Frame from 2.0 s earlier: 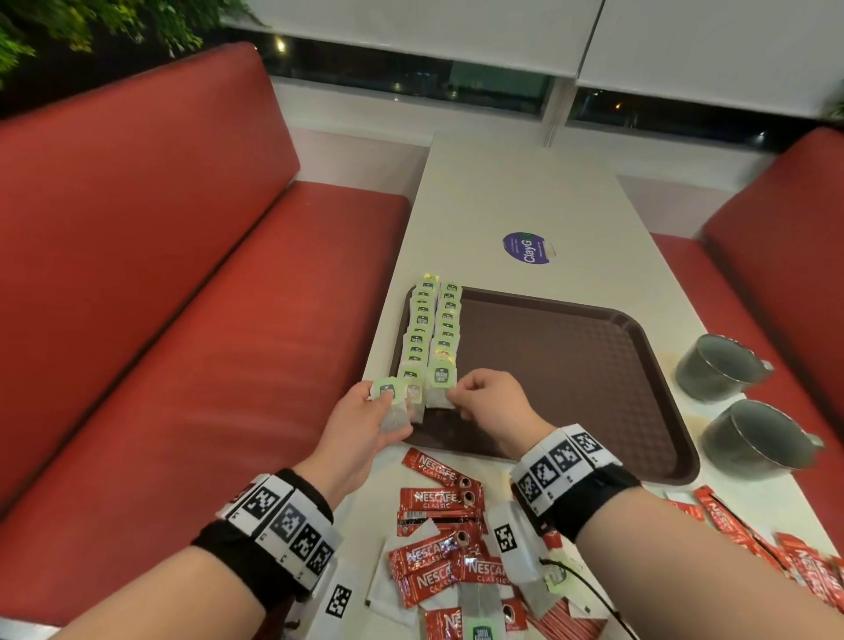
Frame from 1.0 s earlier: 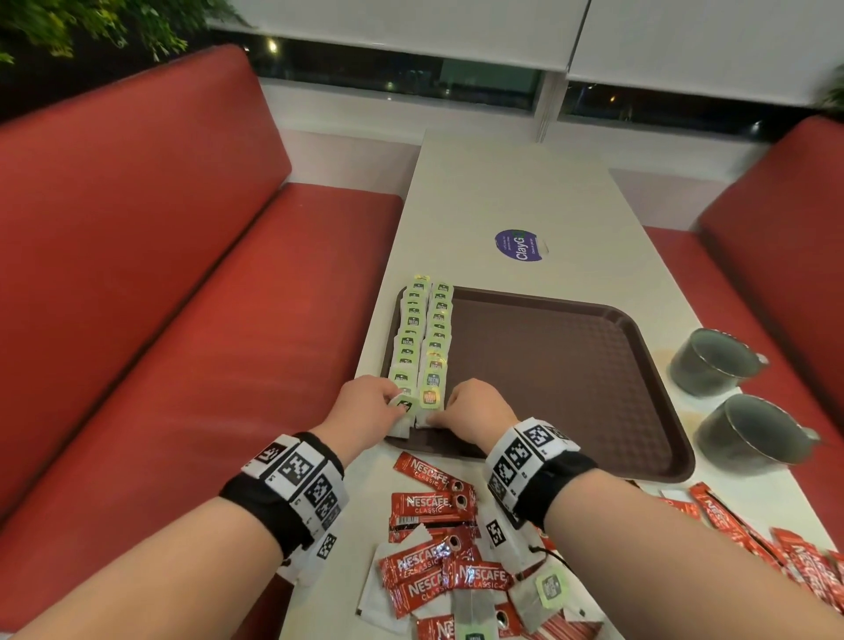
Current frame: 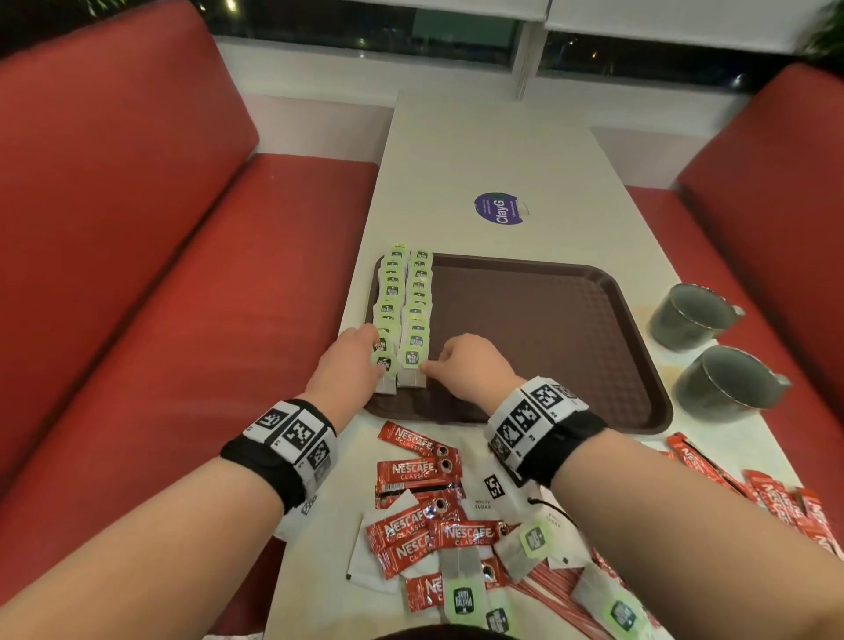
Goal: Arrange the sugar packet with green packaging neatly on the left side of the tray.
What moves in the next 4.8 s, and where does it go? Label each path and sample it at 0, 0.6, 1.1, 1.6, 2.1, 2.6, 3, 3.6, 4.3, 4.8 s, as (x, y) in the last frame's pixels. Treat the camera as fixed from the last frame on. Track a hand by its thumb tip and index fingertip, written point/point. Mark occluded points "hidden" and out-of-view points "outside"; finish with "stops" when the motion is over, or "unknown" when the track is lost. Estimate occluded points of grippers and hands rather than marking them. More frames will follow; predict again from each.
green-labelled packet: (525, 546) (525, 546) (543, 549) (565, 514) (504, 500) (520, 493) (613, 512) (585, 487) (412, 451) (344, 399)
green-labelled packet: (612, 606) (612, 606) (608, 600) (610, 573) hidden hidden hidden hidden hidden hidden
green-labelled packet: hidden hidden (692, 498) (692, 498) (687, 494) (721, 509) (699, 521) (591, 525) (445, 457) (416, 371)
left hand: (384, 361)/(377, 338) (442, 382)/(441, 347) (546, 558)/(526, 522) (577, 501)/(585, 495) (520, 495)/(525, 474) (533, 479)/(536, 473) (640, 476)/(624, 484) (599, 508)/(597, 481) (430, 437)/(444, 440) (359, 408)/(363, 377)
right hand: (420, 361)/(440, 373) (611, 532)/(617, 519) (604, 608)/(613, 583) (609, 558)/(615, 561) (675, 487)/(663, 458) (722, 514)/(707, 508) (700, 537)/(693, 531) (596, 537)/(609, 534) (450, 479)/(469, 471) (426, 385)/(436, 384)

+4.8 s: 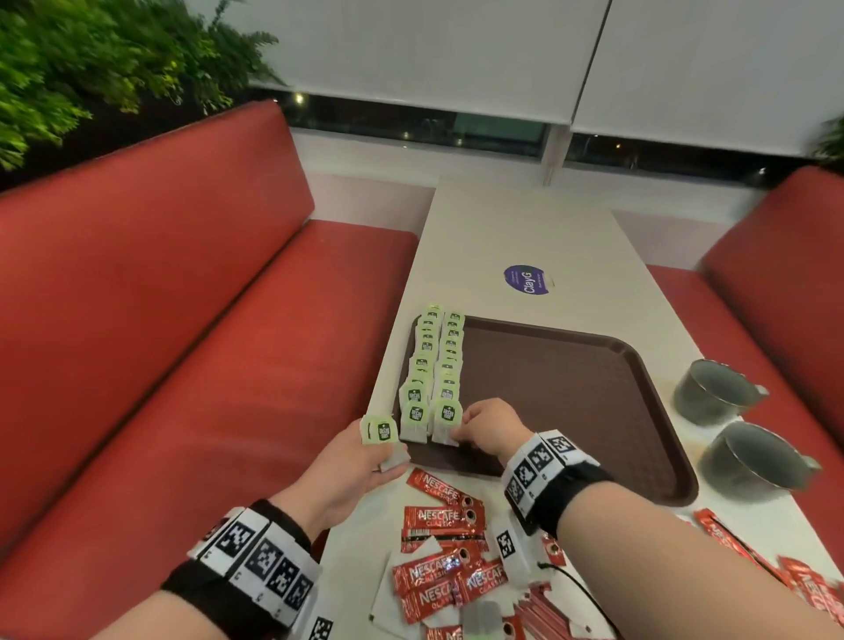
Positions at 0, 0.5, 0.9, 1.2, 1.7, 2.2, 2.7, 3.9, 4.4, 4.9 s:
green-labelled packet: (382, 438) (400, 410) (414, 406) (421, 422) (417, 423) stops
left hand: (394, 449)/(399, 421) (421, 418)/(425, 393) (419, 393)/(424, 385) (431, 415)/(428, 420) (418, 423)/(416, 370) (419, 429)/(426, 376) (419, 427)/(421, 398) (534, 516)/(550, 487) (653, 584)/(659, 549) (655, 551)/(669, 541)
right hand: (454, 436)/(464, 435) (444, 404)/(449, 410) (449, 425)/(457, 424) (452, 438)/(464, 434) (444, 442)/(444, 402) (451, 438)/(442, 407) (451, 432)/(443, 408) (730, 603)/(727, 575) (693, 564)/(691, 547) (733, 595)/(726, 573)

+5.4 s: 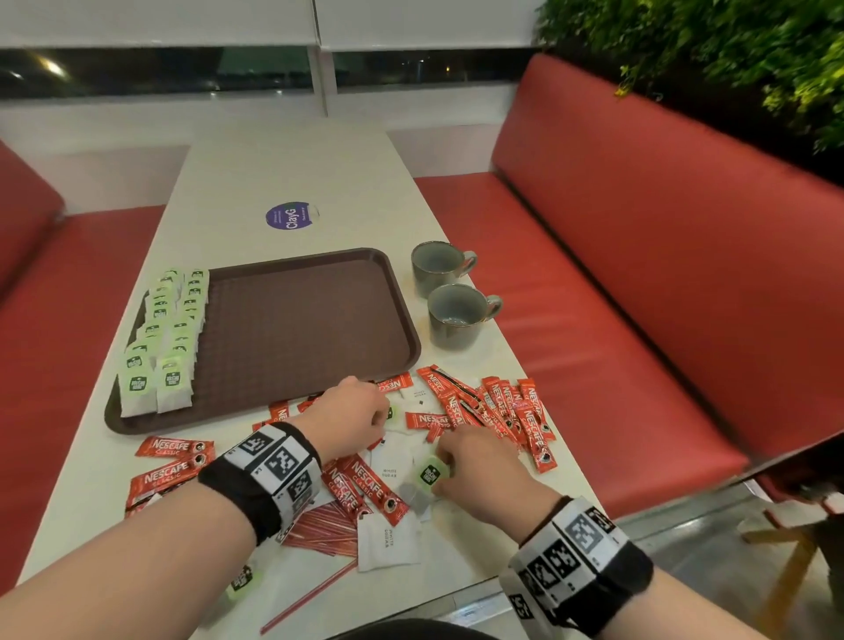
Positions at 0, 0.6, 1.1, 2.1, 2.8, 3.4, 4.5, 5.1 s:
green-labelled packet: (423, 483) (426, 472) (386, 431) (192, 459) (184, 460) (192, 402) (90, 503) (100, 518)
green-labelled packet: (393, 416) (379, 414) (361, 424) (211, 419) hidden hidden hidden hidden
green-labelled packet: (204, 567) (204, 567) (204, 567) (204, 567) (204, 567) (204, 567) (193, 565) (206, 537)
left hand: (375, 422)/(375, 431) (371, 413)/(382, 398) (373, 403)/(383, 404) (220, 408)/(229, 406) (243, 423)/(209, 392) (176, 356)/(209, 372) (100, 495)/(109, 466) (124, 514)/(126, 489)
right hand: (433, 480)/(440, 465) (437, 458)/(440, 456) (392, 429)/(396, 424) (195, 434)/(195, 403) (173, 458)/(151, 449) (209, 382)/(205, 387) (201, 574)/(216, 573) (207, 549)/(217, 536)

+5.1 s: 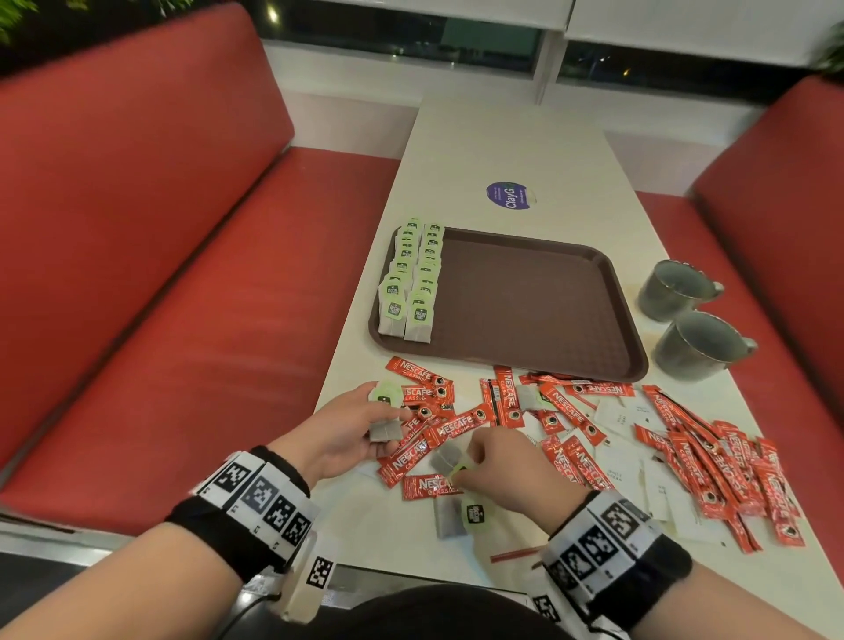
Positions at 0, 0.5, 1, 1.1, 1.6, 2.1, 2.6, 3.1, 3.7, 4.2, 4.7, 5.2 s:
green-labelled packet: (385, 410) (413, 402) (388, 363) (383, 356) (363, 324) (360, 325) (365, 330) (380, 315) (419, 324) (422, 322) hidden hidden
green-labelled packet: hidden hidden hidden hidden hidden hidden hidden hidden (371, 315) (379, 311) (393, 303) (393, 301)
green-labelled packet: (452, 461) (472, 426) (422, 367) (419, 360) (400, 312) (395, 321) (395, 314) (396, 311) (397, 306) (397, 306) hidden hidden
left hand: (407, 415)/(406, 395) (430, 391)/(435, 382) (431, 382)/(444, 353) (430, 377)/(441, 347) (367, 329)/(374, 306) (363, 330)/(370, 309) (367, 333)/(375, 316) (383, 320)/(389, 302) (374, 314)/(381, 302) (383, 313)/(387, 298) (398, 302)/(404, 288) (392, 285)/(407, 282)
right hand: (456, 471)/(473, 465) (471, 438)/(466, 429) (423, 365)/(435, 357) (421, 359)/(432, 358) (405, 312)/(414, 311) (397, 322)/(397, 310) (405, 313)/(398, 306) (381, 317)/(393, 315) (426, 329)/(433, 324) (425, 327)/(432, 318) (403, 312)/(411, 307) (431, 315)/(435, 316)

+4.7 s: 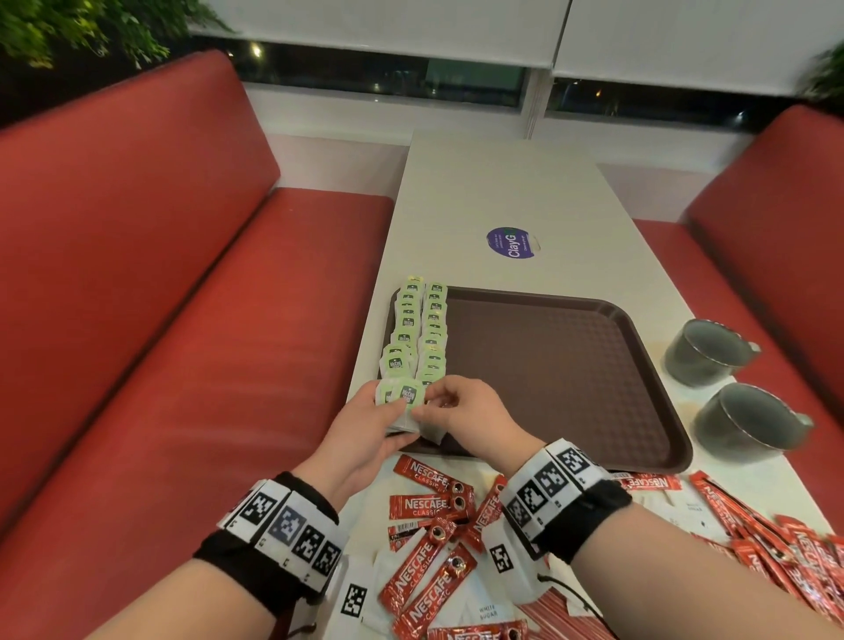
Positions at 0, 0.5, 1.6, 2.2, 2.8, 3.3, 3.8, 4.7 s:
left hand: (405, 398)/(411, 380) (397, 376)/(414, 370) (409, 422)/(396, 397) (409, 414)/(394, 392) (403, 356)/(389, 333) (374, 353)/(371, 342) (308, 395)/(317, 388) (500, 622)/(509, 592)
right hand: (412, 409)/(420, 400) (442, 405)/(448, 408) (426, 429)/(441, 398) (433, 408)/(441, 385) (438, 330)/(460, 334) (435, 296)/(430, 317) (471, 299)/(474, 318) outside/(618, 597)

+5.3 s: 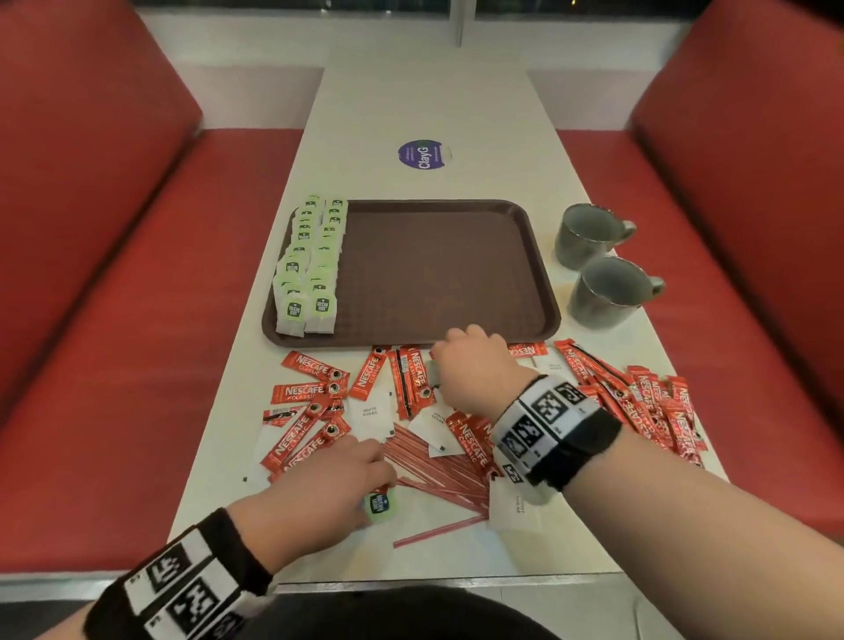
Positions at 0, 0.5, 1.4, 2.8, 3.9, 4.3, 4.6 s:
green-labelled packet: (377, 503) (372, 508) (319, 440) (289, 316) stops
green-labelled packet: (434, 373) (432, 376) (499, 318) (322, 313) (318, 317) stops
left hand: (380, 494)/(409, 463) (369, 510)/(373, 493) (310, 425)/(305, 416) (270, 309)/(288, 294) (296, 327)/(294, 295) (299, 328)/(285, 292) (265, 253)/(261, 247)
right hand: (444, 371)/(437, 356) (446, 374)/(435, 369) (503, 328)/(505, 323) (325, 314)/(329, 311) (320, 328)/(327, 299) (309, 333)/(335, 291) (302, 228)/(338, 248)

